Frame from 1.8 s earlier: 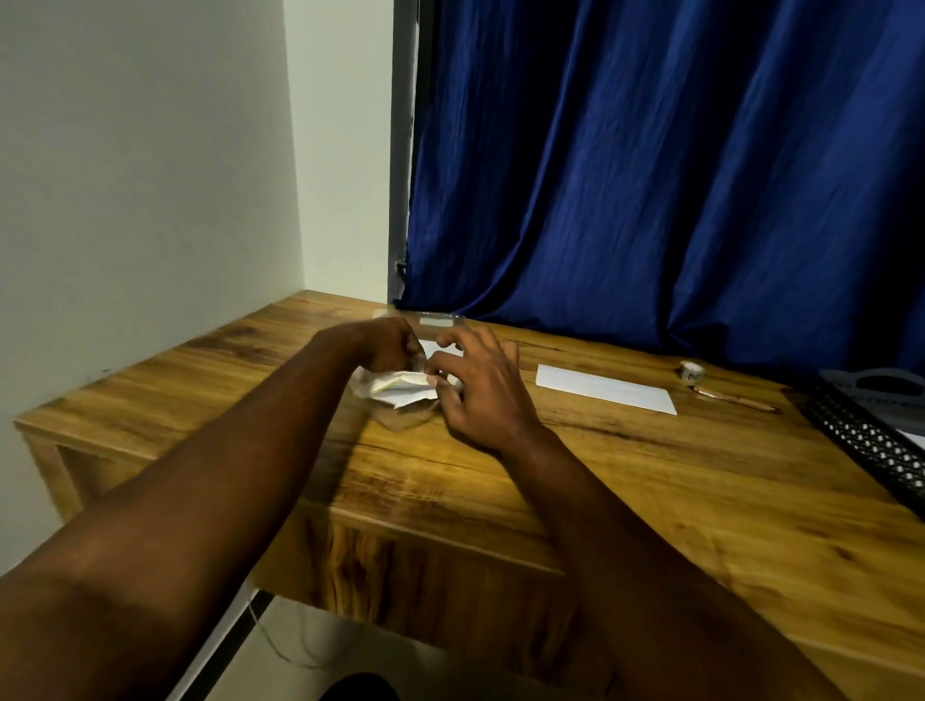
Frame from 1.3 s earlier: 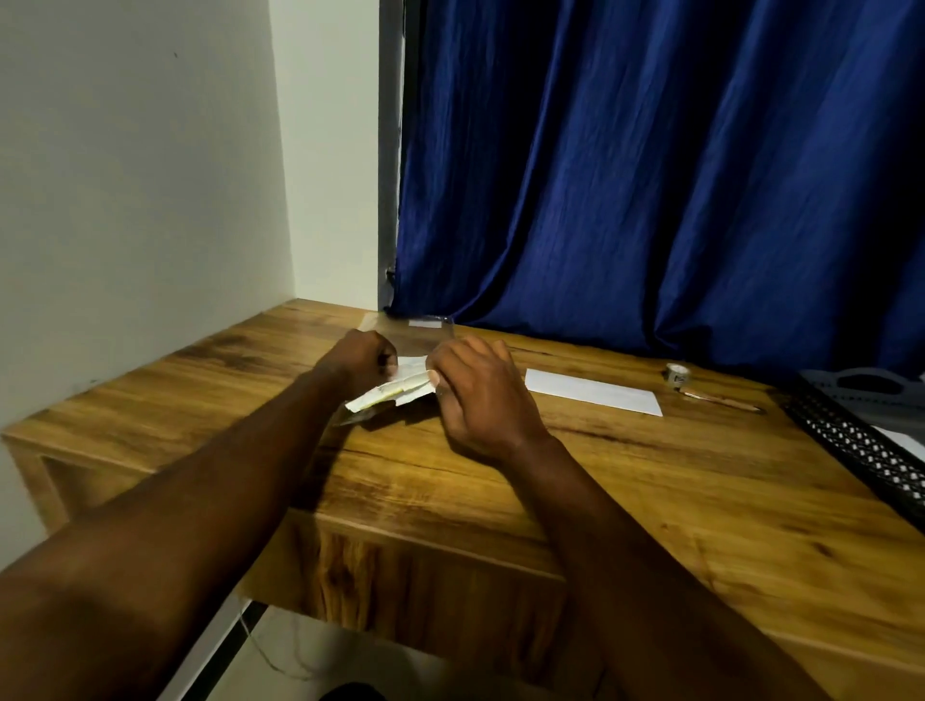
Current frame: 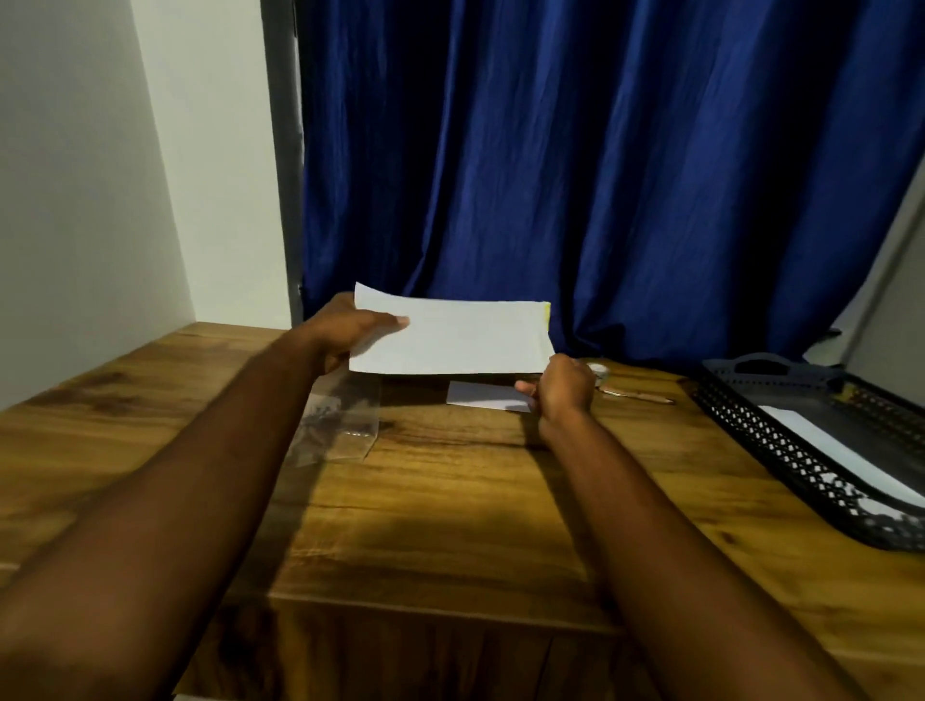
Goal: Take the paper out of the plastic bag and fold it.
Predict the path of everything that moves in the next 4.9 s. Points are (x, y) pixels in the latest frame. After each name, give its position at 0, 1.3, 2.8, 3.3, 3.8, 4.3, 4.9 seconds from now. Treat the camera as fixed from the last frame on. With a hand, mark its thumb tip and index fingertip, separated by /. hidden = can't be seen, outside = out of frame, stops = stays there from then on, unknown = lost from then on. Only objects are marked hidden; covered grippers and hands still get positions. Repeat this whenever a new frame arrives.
white envelope: (452, 335) (455, 420) (433, 435) (436, 436) (432, 430) stops
folded white paper: (499, 397) hidden (539, 389) (553, 358) (559, 398) (568, 396) (567, 395)
left hand: (409, 318)/(398, 318) (523, 378)/(513, 373) (497, 415)/(501, 387) (506, 411)/(495, 394) (480, 376)/(480, 382) stops
right hand: (560, 367)/(552, 359) (554, 397)/(548, 372) (533, 416)/(546, 379) (566, 359)/(578, 338) (566, 398)/(560, 401) (552, 379)/(567, 390) (556, 370)/(559, 378)

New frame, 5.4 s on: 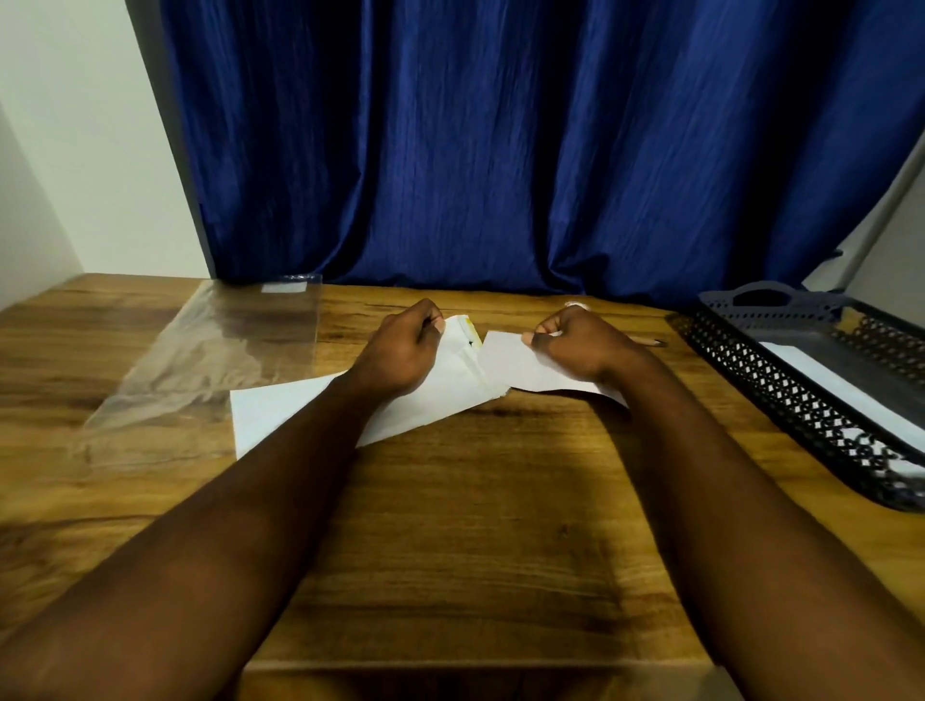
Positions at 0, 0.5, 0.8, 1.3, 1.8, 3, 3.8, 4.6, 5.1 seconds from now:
white envelope: (376, 393) (376, 393) (377, 398) (388, 404) (386, 397) (379, 380) (370, 368) (393, 385) (390, 384)
folded white paper: (549, 367) (544, 367) (547, 374) (551, 393) (541, 387) (520, 364) hidden hidden hidden
left hand: (439, 319)/(444, 330) (456, 346)/(442, 321) (452, 343)/(445, 326) (479, 346)/(474, 337) (452, 329)/(473, 317) (451, 309)/(463, 292) (453, 307)/(460, 286) (492, 368)/(497, 361) (499, 370)/(495, 368)
right hand: (522, 330)/(532, 341) (508, 336)/(517, 344) (512, 343)/(521, 356) (496, 359)/(503, 369) (526, 356)/(515, 339) (504, 333)/(518, 313) (477, 356)/(487, 326) (496, 356)/(513, 336) (511, 361)/(511, 327)

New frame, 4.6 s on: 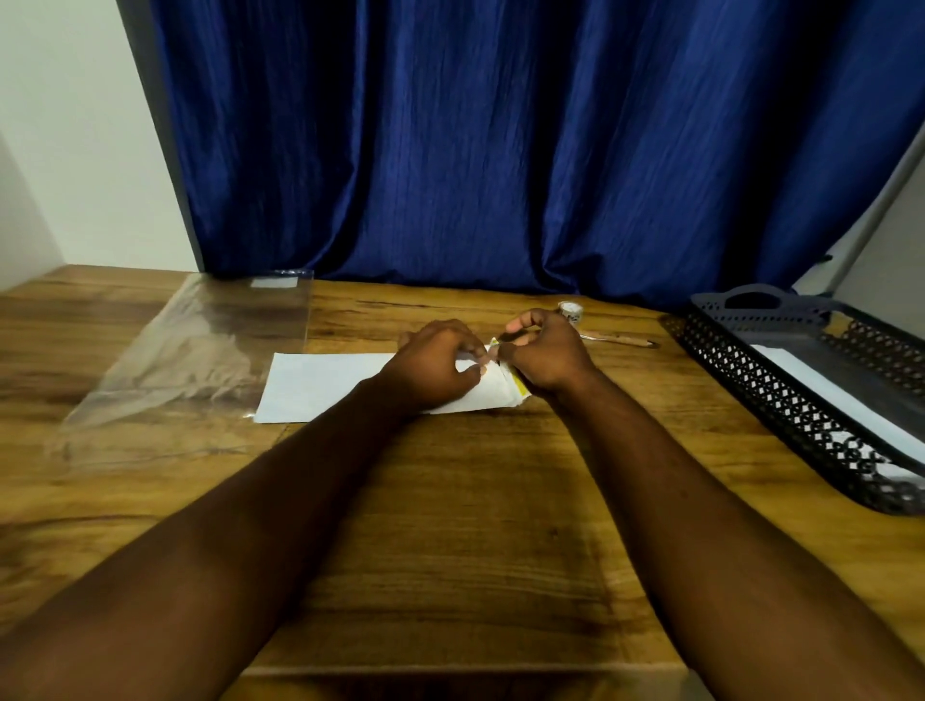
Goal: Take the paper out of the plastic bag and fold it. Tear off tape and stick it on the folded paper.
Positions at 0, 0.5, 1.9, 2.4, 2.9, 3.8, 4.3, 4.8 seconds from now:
white envelope: (384, 383) (382, 382) (377, 383) (381, 376) (427, 327) (438, 369) stops
small roll of printed tape: (569, 312) (569, 312) (569, 312) (569, 312) (569, 312) (569, 312) (570, 313) (547, 294)
left hand: (484, 367)/(490, 360) (491, 370)/(488, 367) (498, 366)/(489, 329) (481, 336)/(488, 310) (442, 302)/(445, 294) (507, 365)/(497, 345) (520, 350)/(497, 343) (503, 343)/(491, 325)
right hand: (489, 355)/(506, 335) (504, 360)/(505, 327) (500, 403)/(497, 345) (498, 369)/(502, 369) (525, 325)/(532, 318) (535, 353)/(533, 356) (566, 328)/(586, 298) (541, 308)/(557, 301)

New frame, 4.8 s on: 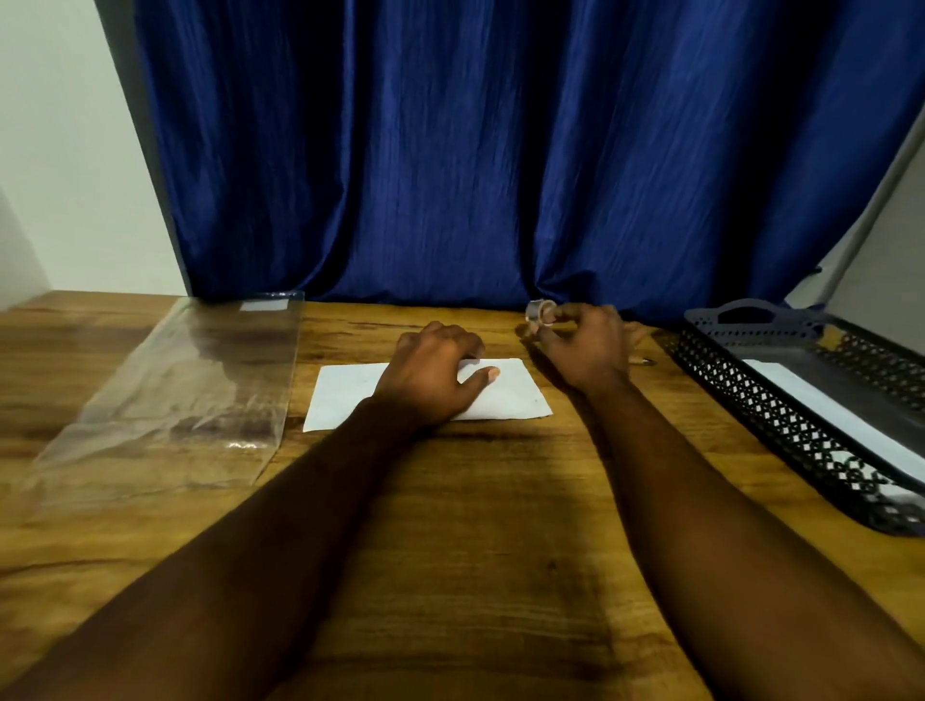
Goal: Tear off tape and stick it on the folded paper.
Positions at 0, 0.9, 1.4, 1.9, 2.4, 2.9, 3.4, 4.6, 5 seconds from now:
white envelope: (425, 393) (431, 392) (431, 392) (431, 392) (431, 392) (431, 392) (423, 391) (412, 407) (410, 409)
small roll of printed tape: (541, 312) (469, 326) (464, 335) (464, 335) (449, 333) (465, 344) (553, 334) (557, 324) hidden
stamp-like piece of printed tape: hidden hidden hidden (479, 332) (486, 314) (473, 333) (563, 315) (508, 368) (514, 356)
left hand: (497, 364)/(484, 345) (470, 352)/(464, 310) (461, 357)/(466, 317) (462, 358)/(460, 318) (461, 350)/(446, 328) (477, 353)/(454, 313) (501, 386)/(487, 344) (495, 369)/(485, 366) (490, 371)/(486, 370)
right hand: (534, 326)/(551, 319) (490, 323)/(490, 309) (487, 331)/(482, 319) (489, 331)/(481, 329) (500, 313)/(489, 313) (490, 333)/(476, 334) (564, 324)/(559, 325) (520, 358)/(510, 366) (525, 347)/(513, 352)

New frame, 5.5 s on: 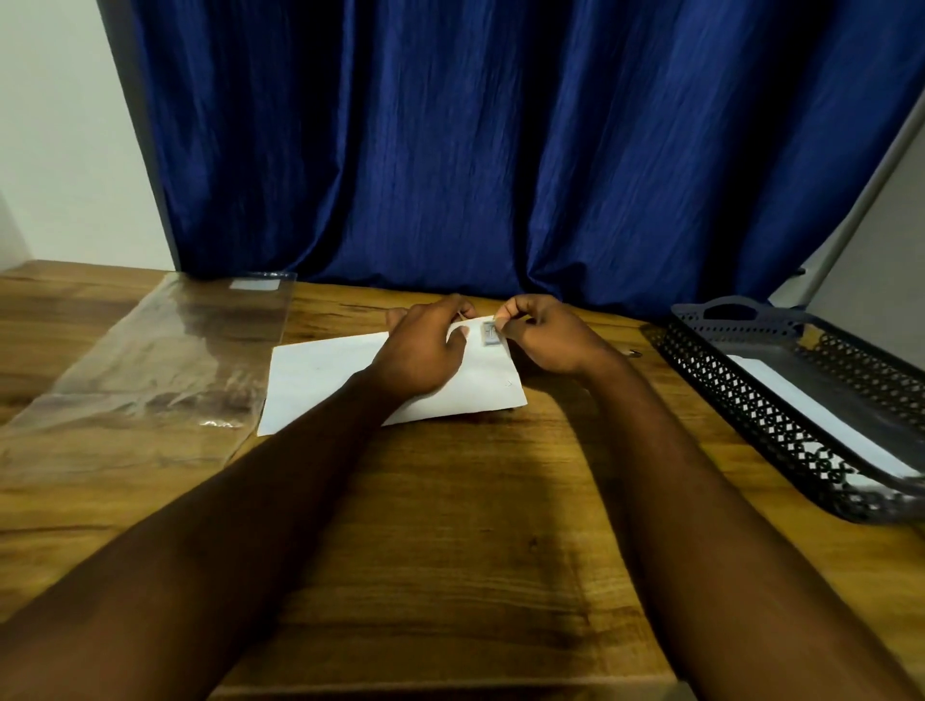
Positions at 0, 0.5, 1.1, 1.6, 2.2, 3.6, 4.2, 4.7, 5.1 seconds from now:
white envelope: (390, 376) (391, 374) (389, 373) (387, 371) (386, 373) (379, 380) (380, 391) (411, 348) (459, 284)
stamp-like piece of printed tape: (490, 334) (488, 330) (488, 329) (489, 329) (488, 325) (481, 334) (483, 339) (507, 304) (559, 273)
left hand: (462, 325)/(473, 310) (479, 326)/(476, 306) (488, 332)/(475, 304) (485, 332)/(473, 300) (482, 329)/(470, 299) (478, 310)/(475, 302) (477, 320)/(477, 328) (479, 309)/(466, 286) (456, 287)/(434, 319)
right hand: (502, 320)/(494, 324) (498, 317)/(491, 322) (500, 322)/(492, 323) (501, 301)/(495, 311) (485, 332)/(483, 320) (484, 338)/(478, 335) (478, 347)/(498, 361) (508, 315)/(499, 320) (551, 284)/(541, 284)

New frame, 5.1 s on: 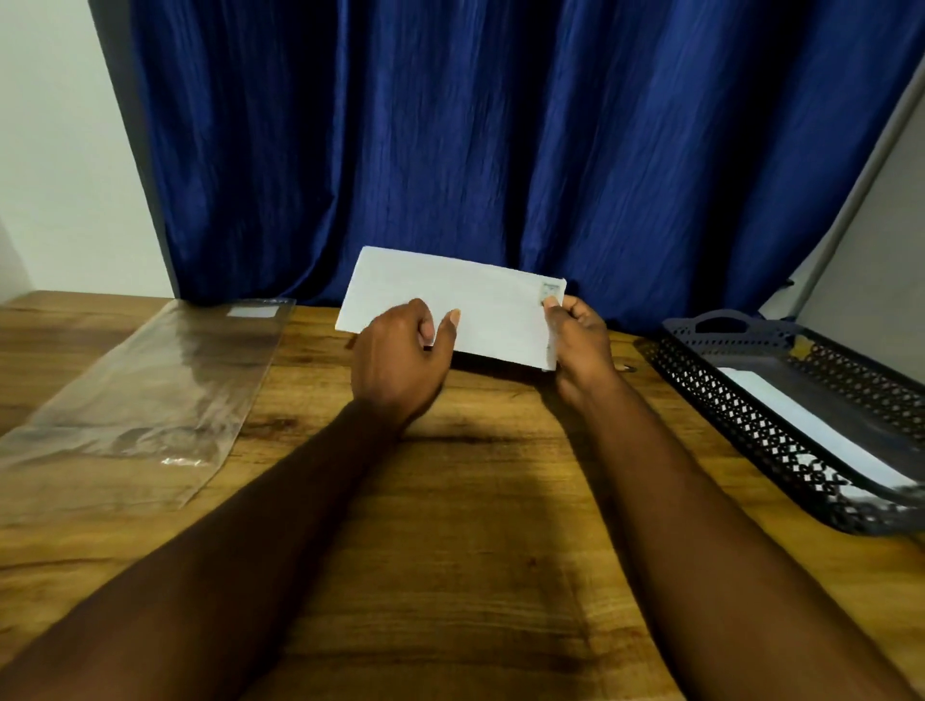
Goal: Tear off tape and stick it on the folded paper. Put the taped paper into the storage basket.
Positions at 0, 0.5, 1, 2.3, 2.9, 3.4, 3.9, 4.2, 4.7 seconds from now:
white envelope: (454, 306) (424, 303) (478, 343) (808, 403) (848, 428) stops
small roll of printed tape: hidden hidden hidden (556, 338) (556, 338) (556, 338) (569, 340) (587, 348) (577, 363)
stamp-like piece of printed tape: (551, 293) (504, 344) (520, 413) (903, 471) (906, 483) (909, 494) (909, 494) (909, 494) hidden
left hand: (451, 309)/(431, 340) (414, 328)/(410, 329) (449, 339)/(451, 342) (720, 373)/(696, 387) (665, 369)/(662, 363) (549, 339)/(533, 319) (564, 333)/(554, 340) (579, 338)/(573, 340) (529, 346)/(508, 335)
right hand: (544, 303)/(535, 303) (512, 341)/(497, 340) (503, 336)/(495, 342) (816, 404)/(827, 401) (737, 334)/(732, 330) (605, 371)/(601, 355) (600, 370)/(594, 366) (604, 368)/(595, 363) (573, 361)/(570, 350)

